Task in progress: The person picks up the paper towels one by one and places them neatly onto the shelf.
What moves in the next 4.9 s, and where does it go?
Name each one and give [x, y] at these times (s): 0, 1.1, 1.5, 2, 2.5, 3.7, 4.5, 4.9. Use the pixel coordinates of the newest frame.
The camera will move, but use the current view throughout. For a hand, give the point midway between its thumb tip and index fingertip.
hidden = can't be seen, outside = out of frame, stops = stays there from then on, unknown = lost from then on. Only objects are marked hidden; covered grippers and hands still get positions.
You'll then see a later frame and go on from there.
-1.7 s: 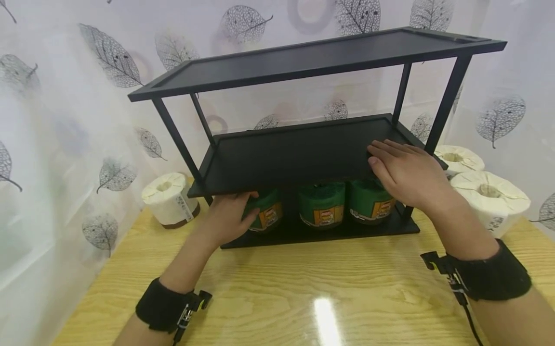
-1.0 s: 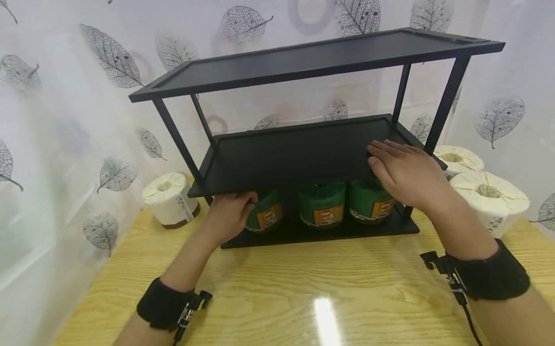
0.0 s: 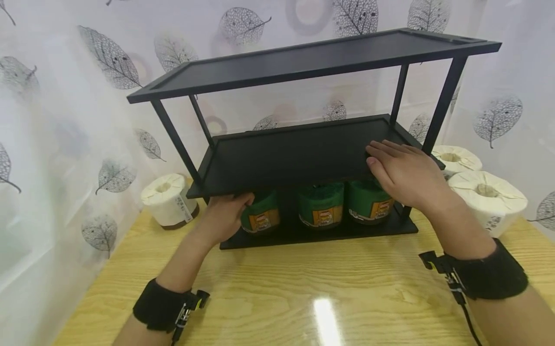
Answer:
left hand: [245, 207] [253, 205] [251, 206] [251, 210] [254, 211] [186, 167] [201, 168] [198, 185]

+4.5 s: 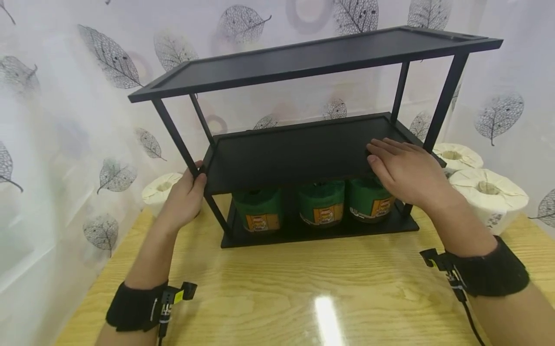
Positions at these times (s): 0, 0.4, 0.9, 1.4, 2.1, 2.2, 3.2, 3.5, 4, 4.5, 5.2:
cream-wrapped paper roll with brown band: [487, 200] [487, 200] [487, 200] [487, 200] [487, 200] [462, 208] [463, 205] [461, 202] [459, 200] [461, 195] [470, 180]
left hand: [202, 167] [199, 184] stops
right hand: [370, 155] [370, 156] [393, 161] [439, 163] [460, 174] [458, 175] [455, 187] [457, 183] [457, 175] [462, 166] [478, 142]

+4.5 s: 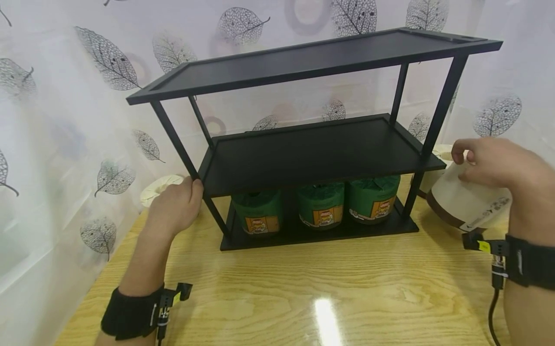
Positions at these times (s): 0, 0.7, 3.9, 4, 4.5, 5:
cream-wrapped paper roll with brown band: [469, 190] [477, 174] [431, 140] [420, 141] [414, 145] [408, 144]
right hand: [462, 167] [477, 142] [439, 140] [433, 143] [407, 145] [391, 143]

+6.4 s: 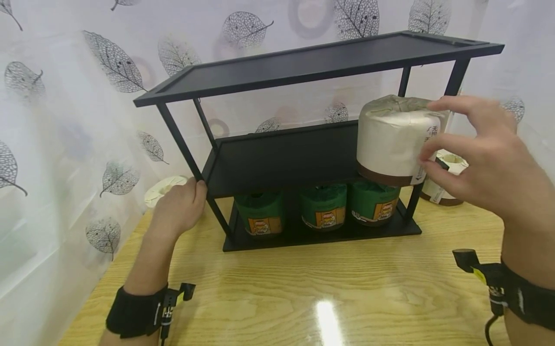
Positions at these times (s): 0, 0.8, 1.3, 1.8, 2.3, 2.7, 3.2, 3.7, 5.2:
cream-wrapped paper roll with brown band: [399, 140] [389, 134] [382, 127] [379, 124] stops
right hand: [429, 160] [408, 155] [404, 154] [400, 153] [405, 121] [398, 108] [397, 110] stops

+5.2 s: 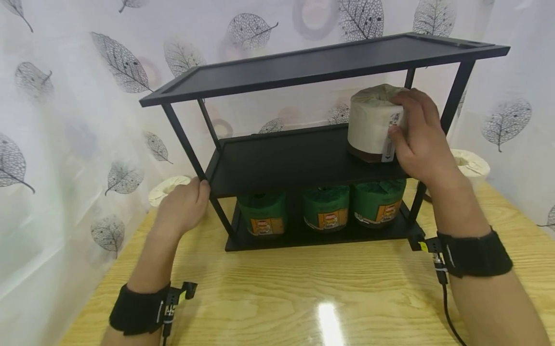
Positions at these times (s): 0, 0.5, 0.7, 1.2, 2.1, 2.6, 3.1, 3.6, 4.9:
right hand: [397, 110] [396, 110] [396, 111] [395, 112] [398, 110] [410, 108] [409, 109] stops

